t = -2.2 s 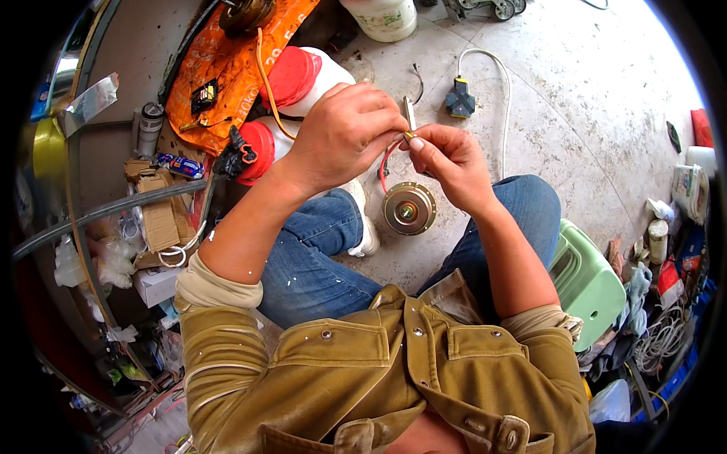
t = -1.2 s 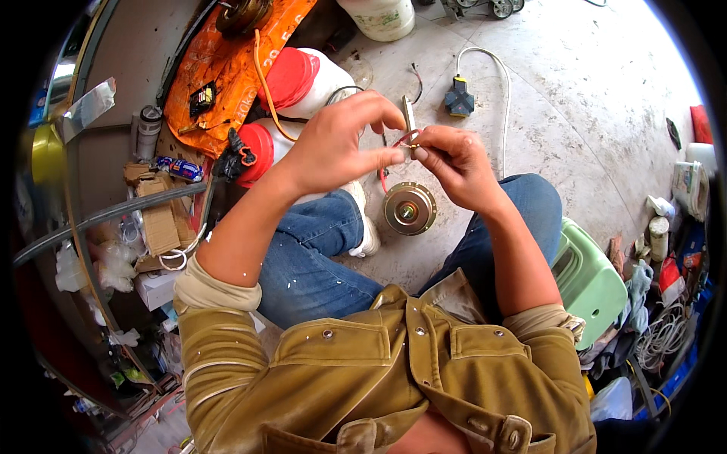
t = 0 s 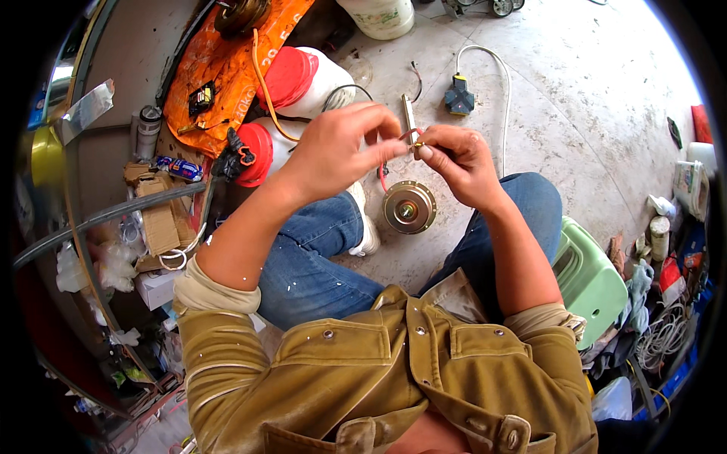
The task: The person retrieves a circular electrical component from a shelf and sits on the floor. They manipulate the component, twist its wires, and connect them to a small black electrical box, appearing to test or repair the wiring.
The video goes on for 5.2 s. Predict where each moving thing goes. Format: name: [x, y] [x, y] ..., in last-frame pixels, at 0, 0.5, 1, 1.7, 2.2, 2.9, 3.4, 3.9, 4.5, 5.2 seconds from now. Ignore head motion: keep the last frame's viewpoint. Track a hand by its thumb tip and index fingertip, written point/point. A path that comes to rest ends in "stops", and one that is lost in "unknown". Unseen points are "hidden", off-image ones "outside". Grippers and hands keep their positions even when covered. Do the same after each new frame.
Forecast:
small black capacitor box with wires: [420, 148] [412, 149] [425, 179] [414, 143] [408, 143] [409, 147] [407, 144] [415, 167] [460, 120] [462, 121]
red-sleeved motor lead wires: [384, 168] [380, 183] [403, 137] [389, 143] [375, 163] [383, 155] [377, 178] [379, 156] [426, 132] [428, 136]
left hand: [400, 151]/[396, 145] [402, 143]/[389, 167] [397, 182]/[380, 194] [395, 134]/[380, 131] [393, 141]/[386, 143] [388, 134]/[381, 145] [400, 153]/[392, 159] [395, 130]/[389, 125] [433, 176]/[431, 170] [457, 187]/[466, 170]
right hand: [416, 152]/[419, 152] [412, 152]/[405, 151] [436, 164]/[410, 151] [412, 150]/[408, 148] [410, 150]/[407, 147] [408, 154]/[406, 150] [407, 149]/[406, 144] [407, 133]/[400, 138] [506, 88]/[499, 87] [510, 91]/[503, 90]

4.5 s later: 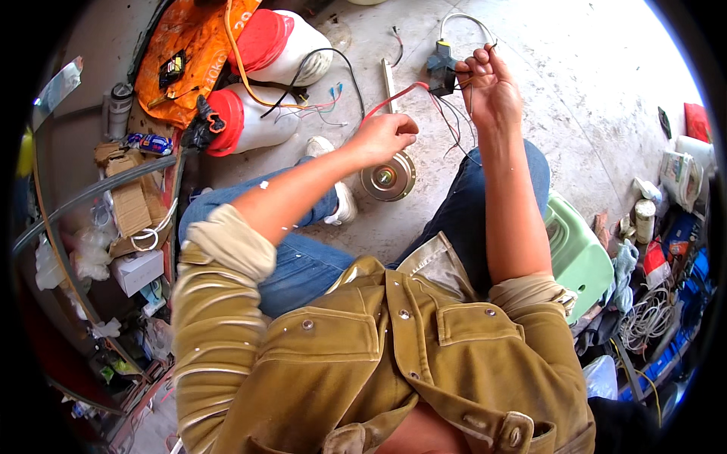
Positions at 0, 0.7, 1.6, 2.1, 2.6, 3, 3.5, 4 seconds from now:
small black capacitor box with wires: [443, 79] [446, 81] [443, 75] [437, 81] [433, 75] [438, 72] [421, 80] [415, 107]
red-sleeved motor lead wires: [407, 91] [408, 95] [411, 93] [406, 97] [391, 108] [415, 120] [408, 109] [386, 108]
left hand: [413, 138]/[412, 133] [439, 149]/[449, 132] [435, 136]/[436, 128] [442, 134]/[440, 126] [451, 131]/[458, 129] [424, 169]/[436, 160] [421, 114]/[409, 93] [394, 62]/[406, 70]
right hand: [495, 49]/[487, 48] [499, 52]/[491, 51] [496, 53]/[482, 43] [489, 49]/[480, 43] [483, 42]/[473, 37] [487, 41]/[479, 39] [470, 43]/[461, 44] [414, 67]/[409, 60]

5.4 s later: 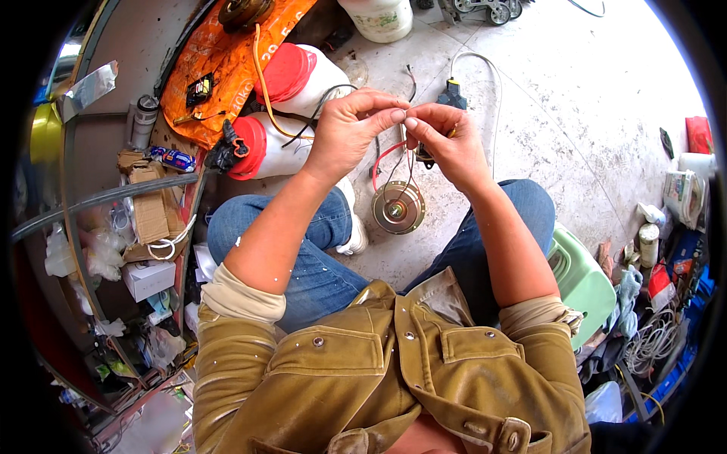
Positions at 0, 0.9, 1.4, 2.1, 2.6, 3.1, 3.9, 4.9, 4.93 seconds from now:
small black capacitor box with wires: [426, 153] [427, 157] [427, 159] hidden hidden [415, 187] [417, 170] [400, 177] [399, 177]
red-sleeved motor lead wires: [393, 149] [401, 152] [392, 139] [383, 146] [403, 138] [390, 140] [378, 142] [375, 156] [375, 156]
orange cable with thin wire ends: [267, 100] [267, 100] [267, 100] [267, 100] [267, 100] [267, 100] [267, 100] [268, 134] [269, 134]
left hand: [400, 116]/[405, 107] [397, 121]/[398, 115] [394, 121]/[402, 113] [399, 133]/[398, 128] [399, 164]/[393, 177] [395, 180]/[391, 172] [307, 157]/[299, 153] [321, 143]/[320, 142] [324, 143]/[322, 142]
right hand: [408, 121]/[403, 124] [408, 129]/[402, 133] [415, 127]/[407, 136] [409, 139]/[408, 137] [405, 178]/[403, 177] [408, 180]/[406, 182] [403, 154]/[403, 162] [386, 149]/[384, 152] [384, 149]/[381, 151]

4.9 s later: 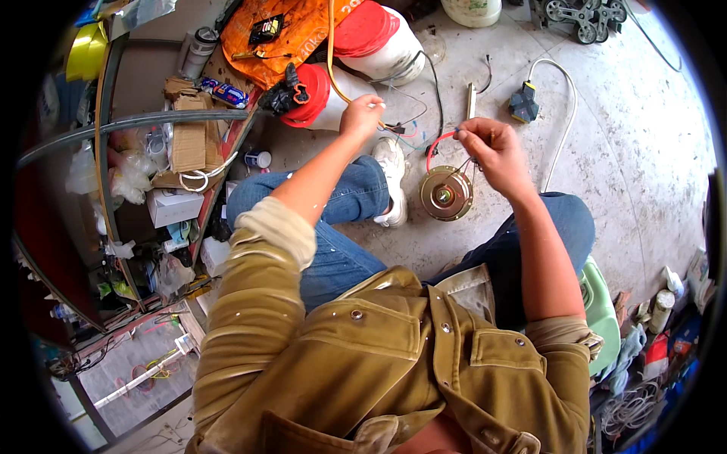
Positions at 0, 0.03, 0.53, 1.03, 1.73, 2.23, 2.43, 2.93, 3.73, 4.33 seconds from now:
small black capacitor box with wires: [466, 166] [465, 166] [456, 166] [470, 136] [478, 150] [505, 155] [505, 152] [486, 151] [477, 159] [484, 156]
red-sleeved motor lead wires: [446, 137] [446, 137] [432, 155] [438, 140] [445, 158] [459, 138] [459, 134] [439, 136] [450, 136] [462, 137]
orange cable with thin wire ends: [336, 86] [338, 86] [351, 78] [324, 92] [384, 78] [316, 55] [308, 41] [268, 76] [294, 44] [294, 44]
black power cord: [427, 58] [430, 60] [475, 92] [479, 108] [483, 125] [464, 139] [464, 139] [464, 139] hidden hidden
left hand: [387, 109]/[385, 107] [391, 110]/[389, 108] [408, 134]/[410, 124] [354, 114]/[358, 109] [473, 133]/[483, 117] [368, 74]/[367, 72] [240, 36]/[239, 36] [218, 105]/[219, 103] [448, 129]/[447, 117] [458, 109]/[457, 104]
right hand: [459, 134]/[456, 136] [457, 133]/[453, 134] [425, 130]/[425, 131] [477, 105]/[473, 114] [511, 115]/[500, 119] [543, 132]/[532, 129] [529, 121]/[521, 121] [509, 120]/[502, 118] [476, 129]/[469, 128] [497, 115]/[487, 119]

